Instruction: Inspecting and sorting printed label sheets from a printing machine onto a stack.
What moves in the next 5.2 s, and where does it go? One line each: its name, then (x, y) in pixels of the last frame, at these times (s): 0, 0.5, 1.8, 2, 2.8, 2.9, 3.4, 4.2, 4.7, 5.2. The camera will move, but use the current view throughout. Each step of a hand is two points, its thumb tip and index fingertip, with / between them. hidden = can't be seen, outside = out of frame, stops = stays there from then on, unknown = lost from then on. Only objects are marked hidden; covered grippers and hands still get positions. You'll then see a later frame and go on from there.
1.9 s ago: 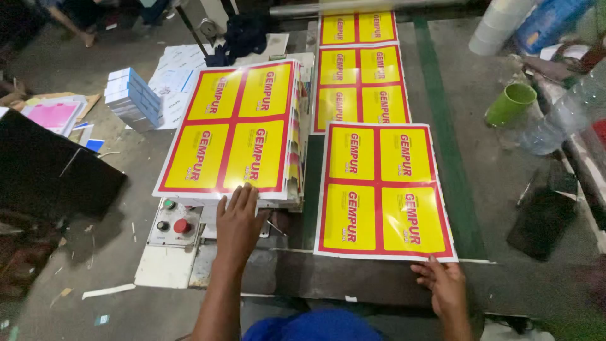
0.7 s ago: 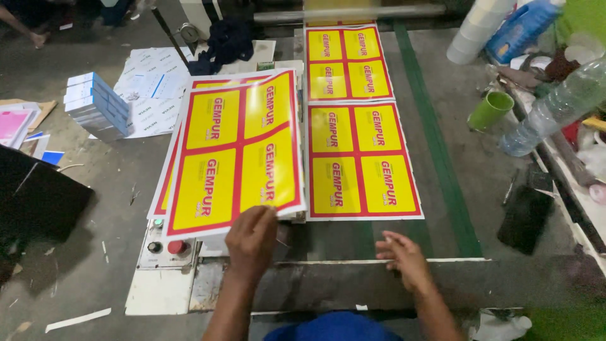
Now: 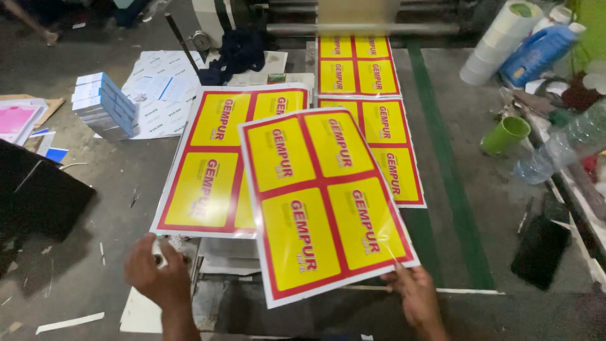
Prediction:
yellow and red GEMPUR label sheet: (321, 184) (376, 215) (368, 189) (368, 176) (383, 75) stops
yellow and red GEMPUR label sheet: (241, 150) (241, 150) (241, 150) (241, 150) (254, 152) (260, 148) (300, 175) (373, 202) (370, 167) (366, 92)
yellow and red GEMPUR label sheet: hidden hidden hidden hidden hidden hidden (263, 143) (263, 143) (271, 145) (315, 156)
left hand: (163, 241)/(152, 236) (165, 248)/(151, 254) (183, 233)/(165, 226) (264, 243)/(249, 214) (242, 209)/(239, 205) (272, 226)/(272, 215) (328, 266)/(323, 245) (258, 237)/(258, 227) (253, 232)/(252, 223) (315, 260)/(317, 245)
right hand: (399, 264)/(393, 258) (429, 267)/(428, 262) (422, 266)/(419, 262) (417, 241)/(413, 240) (364, 258)/(361, 245) (356, 251)/(352, 237) (363, 252)/(358, 247) (428, 280)/(425, 277) (410, 227)/(407, 226) (355, 260)/(348, 248)

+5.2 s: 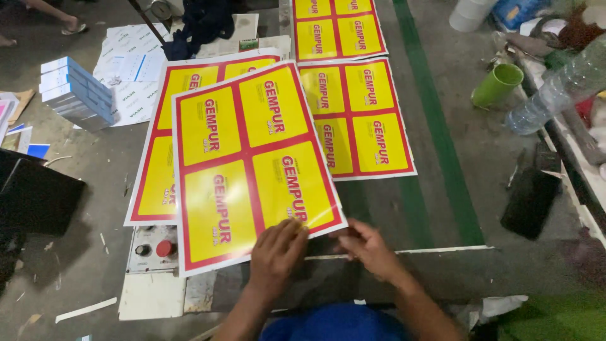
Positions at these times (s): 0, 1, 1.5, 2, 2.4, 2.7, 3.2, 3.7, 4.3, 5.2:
yellow and red GEMPUR label sheet: (247, 154) (367, 180) (355, 170) (323, 15) stops
yellow and red GEMPUR label sheet: (204, 128) (204, 128) (212, 138) (210, 161) (262, 162) (313, 170) (362, 194) (359, 190) (340, 102) (340, 102)
yellow and red GEMPUR label sheet: hidden hidden hidden hidden (155, 154) (155, 154) (155, 154) (201, 142) (200, 154) (323, 173)
left hand: (302, 243)/(303, 228) (242, 226)/(242, 210) (237, 229)/(238, 215) (274, 235)/(267, 222) (337, 252)/(333, 230) (274, 218)/(264, 203) (233, 230)/(235, 212) (234, 218)/(230, 208) (249, 228)/(244, 217) (252, 222)/(234, 199)
right hand: (347, 235)/(340, 223) (436, 257)/(435, 252) (414, 235)/(413, 233) (391, 241)/(389, 235) (362, 227)/(356, 219) (411, 232)/(409, 224) (433, 246)/(434, 237) (432, 265)/(430, 260) (417, 237)/(413, 232) (409, 241)/(405, 235)

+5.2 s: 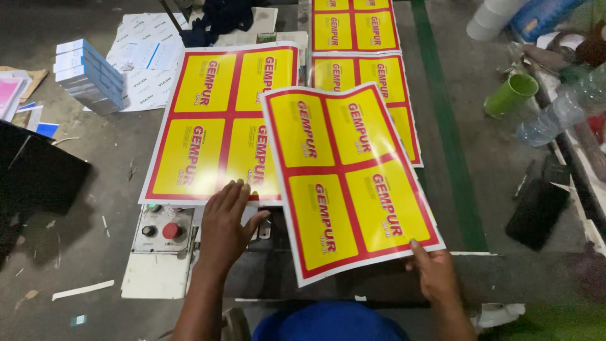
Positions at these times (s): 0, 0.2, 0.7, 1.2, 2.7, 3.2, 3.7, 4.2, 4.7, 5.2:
yellow and red GEMPUR label sheet: (338, 169) (366, 181) (374, 193) (368, 170) outside stops
yellow and red GEMPUR label sheet: (230, 116) (230, 116) (235, 122) (235, 122) (374, 181) (374, 190) (368, 178) (345, 7) stops
yellow and red GEMPUR label sheet: hidden hidden hidden hidden (233, 123) (227, 127) (231, 125) (250, 139) (304, 155) (372, 186)
left hand: (264, 212)/(248, 188) (262, 220)/(248, 196) (248, 207)/(248, 197) (241, 205)/(240, 196) (252, 220)/(252, 202) (253, 216)/(250, 204) (245, 204)/(243, 195) (304, 226)/(303, 211) (312, 232)/(304, 214) (265, 226)/(264, 206)
right hand: (414, 243)/(410, 237) (432, 253)/(431, 249) (436, 270)/(435, 268) (418, 237)/(419, 234) (433, 261)/(429, 258) (431, 270)/(429, 265) (419, 245)/(417, 243) (389, 234)/(382, 228) (384, 232)/(379, 230) (438, 256)/(440, 249)

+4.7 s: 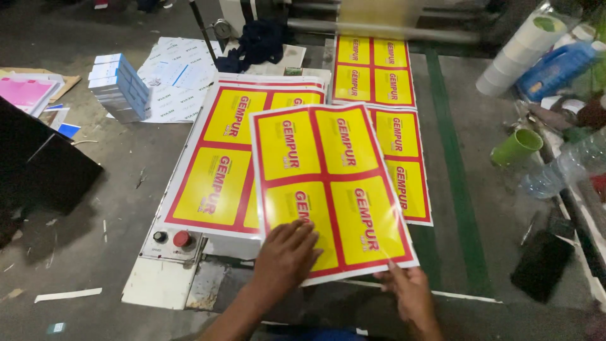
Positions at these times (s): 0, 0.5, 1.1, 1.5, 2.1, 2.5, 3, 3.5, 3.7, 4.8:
yellow and red GEMPUR label sheet: (325, 178) (380, 216) (379, 227) (378, 202) (386, 112) stops
yellow and red GEMPUR label sheet: (248, 149) (248, 149) (254, 144) (254, 144) (283, 167) (311, 179) (377, 218) (382, 227) (380, 226) (354, 68)
yellow and red GEMPUR label sheet: hidden hidden hidden hidden (287, 165) (292, 178) (262, 154) (264, 144) (268, 146) (308, 174)
left hand: (321, 253)/(315, 235) (274, 244)/(275, 223) (267, 224)/(267, 214) (263, 216)/(260, 207) (329, 250)/(331, 237) (331, 264)/(324, 243) (249, 225)/(232, 202) (259, 229)/(260, 213) (258, 223)/(260, 210) (333, 265)/(340, 244)
right hand: (388, 263)/(383, 261) (439, 296)/(442, 288) (432, 316)/(432, 312) (423, 280)/(422, 278) (381, 265)/(376, 252) (386, 256)/(383, 249) (448, 301)/(445, 298) (445, 314)/(443, 312) (437, 311)/(436, 311) (364, 251)/(358, 244)

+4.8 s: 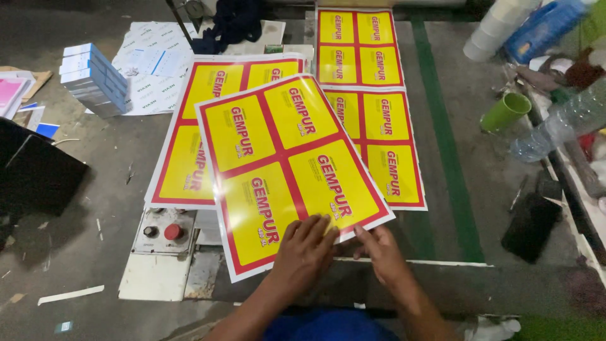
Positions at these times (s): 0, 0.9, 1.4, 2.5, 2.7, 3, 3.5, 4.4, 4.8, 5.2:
yellow and red GEMPUR label sheet: (282, 156) (374, 200) (374, 201) (341, 137) stops
yellow and red GEMPUR label sheet: (223, 128) (233, 130) (239, 131) (264, 152) (265, 153) (311, 162) (386, 198) (363, 174) (361, 158) (358, 131)
yellow and red GEMPUR label sheet: hidden hidden hidden (221, 125) (221, 125) (221, 125) (242, 119) (240, 126) (238, 129) (235, 132)
left hand: (326, 248)/(331, 226) (256, 223)/(255, 205) (261, 209)/(259, 198) (320, 245)/(321, 226) (336, 248)/(333, 227) (290, 217)/(282, 202) (255, 213)/(257, 197) (251, 204)/(246, 199) (248, 207)/(243, 202) (246, 209)/(242, 201)
right hand: (358, 230)/(351, 224) (436, 272)/(438, 263) (435, 280)/(433, 274) (359, 240)/(352, 230) (361, 229)/(355, 225) (408, 241)/(405, 237) (435, 288)/(432, 284) (415, 250)/(413, 247) (408, 220)/(406, 221) (407, 213)/(402, 211)

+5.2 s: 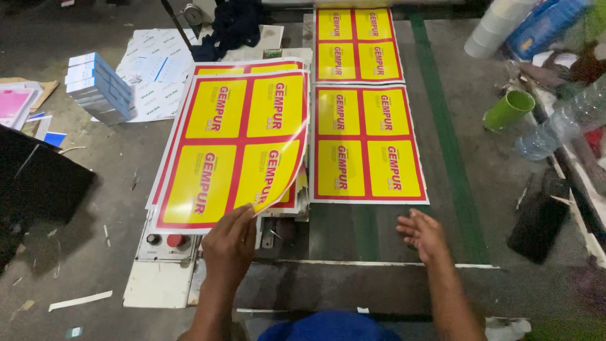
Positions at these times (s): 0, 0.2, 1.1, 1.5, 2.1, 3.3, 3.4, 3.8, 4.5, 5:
yellow and red GEMPUR label sheet: (240, 142) (260, 155) (365, 182) (373, 190) (368, 158) (365, 93) stops
yellow and red GEMPUR label sheet: hidden hidden (236, 128) (238, 134) (239, 135) (305, 172) (331, 172) (382, 188) (367, 163) (365, 136)
yellow and red GEMPUR label sheet: hidden hidden hidden hidden hidden (236, 134) (236, 134) (238, 133) (237, 138) (261, 149)
left hand: (251, 216)/(247, 209) (299, 234)/(298, 224) (274, 228)/(262, 203) (256, 216)/(257, 204) (253, 220)/(253, 211) (307, 249)/(306, 228) (288, 233)/(281, 216) (258, 227)/(260, 213) (240, 216)/(240, 204) (316, 236)/(315, 219)
right hand: (413, 215)/(409, 213) (373, 232)/(365, 223) (433, 258)/(430, 255) (426, 263)/(423, 259) (409, 219)/(403, 219) (390, 243)/(385, 239) (407, 251)/(402, 248) (436, 270)/(429, 270) (421, 226)/(417, 225) (367, 240)/(358, 228)

